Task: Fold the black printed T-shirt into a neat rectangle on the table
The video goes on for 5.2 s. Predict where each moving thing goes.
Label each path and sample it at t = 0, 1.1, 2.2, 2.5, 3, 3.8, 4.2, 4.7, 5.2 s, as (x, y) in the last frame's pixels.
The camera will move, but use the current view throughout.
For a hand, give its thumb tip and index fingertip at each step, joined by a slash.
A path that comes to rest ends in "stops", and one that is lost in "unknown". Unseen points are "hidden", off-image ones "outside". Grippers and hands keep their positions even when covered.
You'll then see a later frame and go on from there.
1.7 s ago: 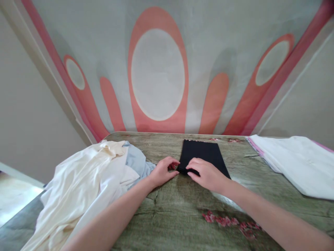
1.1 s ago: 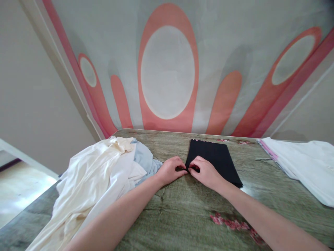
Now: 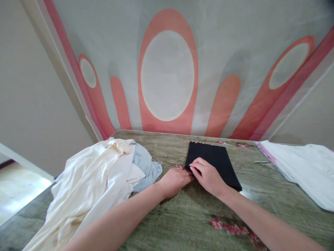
left hand: (190, 183)/(197, 181) (186, 176)/(188, 176) (193, 178)/(196, 177) (188, 171)/(191, 171) (222, 198)/(224, 190) (224, 197)/(221, 195) (221, 197)/(219, 195) (199, 184)/(203, 185) (207, 181)/(208, 166)
right hand: (194, 168)/(189, 169) (208, 174)/(202, 176) (245, 191)/(240, 191) (242, 194)/(236, 193) (244, 189)/(233, 186) (234, 188)/(228, 177) (230, 173)/(229, 167) (243, 176)/(241, 174) (227, 173)/(222, 156)

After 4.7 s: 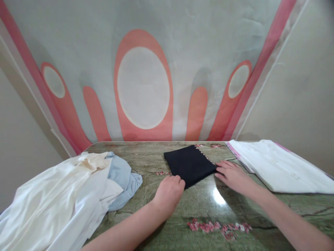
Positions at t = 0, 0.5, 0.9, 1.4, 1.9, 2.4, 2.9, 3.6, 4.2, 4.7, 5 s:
black Pink Panther T-shirt: (189, 164) (191, 166) (191, 165) (192, 165) (193, 165) (186, 173) (186, 173) (190, 171) (190, 172) stops
left hand: (178, 190)/(182, 191) (185, 186)/(185, 171) (188, 195)/(186, 176) (175, 177)/(174, 165) (173, 177)/(182, 170) (174, 167)/(180, 161) unknown
right hand: (216, 176)/(216, 174) (202, 175)/(198, 160) (199, 180)/(196, 165) (204, 190)/(199, 180) (206, 152)/(205, 149) (207, 182)/(215, 188) (191, 163)/(188, 154) (197, 158)/(199, 157) (211, 160)/(211, 161) (212, 171)/(213, 168) (205, 161)/(202, 154)

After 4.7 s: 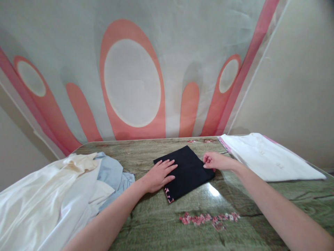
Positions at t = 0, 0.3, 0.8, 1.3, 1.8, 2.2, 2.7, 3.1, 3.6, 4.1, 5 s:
black Pink Panther T-shirt: (183, 170) (183, 171) (184, 170) (184, 166) (187, 167) (188, 168) (176, 169) (177, 166) (172, 161) stops
left hand: (174, 178)/(178, 166) (174, 175)/(176, 164) (183, 201)/(187, 176) (158, 168)/(164, 160) (156, 168)/(164, 163) (157, 160)/(159, 158) (151, 157)/(153, 153) (187, 195)/(187, 171) (181, 189)/(185, 173) (191, 178)/(191, 176) (186, 170)/(187, 169)
right hand: (204, 166)/(205, 163) (197, 157)/(195, 150) (195, 162)/(191, 157) (199, 163)/(205, 169) (204, 159)/(202, 158) (205, 157)/(209, 160) (202, 163)/(208, 169) (199, 167)/(208, 173) (200, 174)/(203, 178) (199, 173)/(197, 177) (193, 179)/(188, 176)

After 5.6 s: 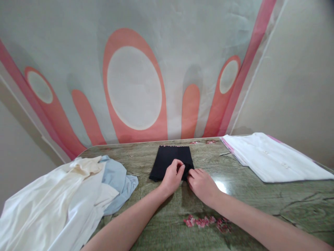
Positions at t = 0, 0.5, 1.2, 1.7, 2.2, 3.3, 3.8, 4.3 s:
left hand: (184, 166)/(184, 168) (188, 170)/(188, 170) (194, 180)/(199, 176) (199, 195)/(204, 181) (194, 186)/(199, 175) (173, 168)/(172, 158) (174, 171)/(169, 159) (161, 168)/(156, 154)
right hand: (191, 179)/(190, 182) (191, 184)/(186, 180) (191, 206)/(183, 193) (198, 190)/(198, 199) (204, 173)/(191, 168) (181, 161)/(179, 152) (178, 155)/(179, 148) (184, 153)/(186, 152)

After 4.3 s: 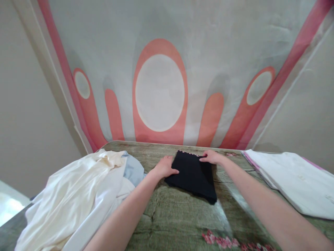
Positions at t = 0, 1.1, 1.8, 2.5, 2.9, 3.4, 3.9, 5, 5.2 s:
black Pink Panther T-shirt: (193, 173) (199, 173) (201, 166) (202, 174) (205, 188) stops
left hand: (177, 171)/(173, 157) (188, 159)/(182, 151) (191, 148)/(189, 147) (181, 179)/(185, 179) (179, 196)/(190, 198) (229, 220)/(228, 196) unknown
right hand: (201, 160)/(203, 160) (210, 160)/(211, 158) (213, 154)/(211, 152) (230, 194)/(217, 188) (242, 215)/(223, 209) (221, 164)/(217, 160) (217, 165)/(215, 163) stops

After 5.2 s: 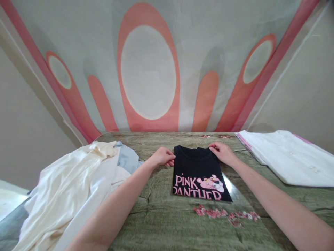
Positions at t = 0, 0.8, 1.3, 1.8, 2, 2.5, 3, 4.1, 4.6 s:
black Pink Panther T-shirt: (198, 170) (197, 170) (196, 169) (197, 169) (197, 170) (195, 173) (195, 177) (196, 171) (196, 171)
left hand: (177, 157)/(174, 161) (177, 162)/(176, 146) (203, 179)/(200, 163) (204, 181)/(201, 165) (190, 163)/(191, 153) (182, 155)/(181, 147) (183, 155)/(182, 150) (182, 148)/(182, 145) (184, 151)/(183, 136)
right hand: (211, 148)/(209, 147) (210, 148)/(208, 147) (204, 150)/(203, 144) (201, 153)/(200, 146) (206, 148)/(204, 144) (207, 154)/(205, 149) (212, 157)/(212, 153) (214, 154)/(209, 148) (214, 152)/(212, 144)

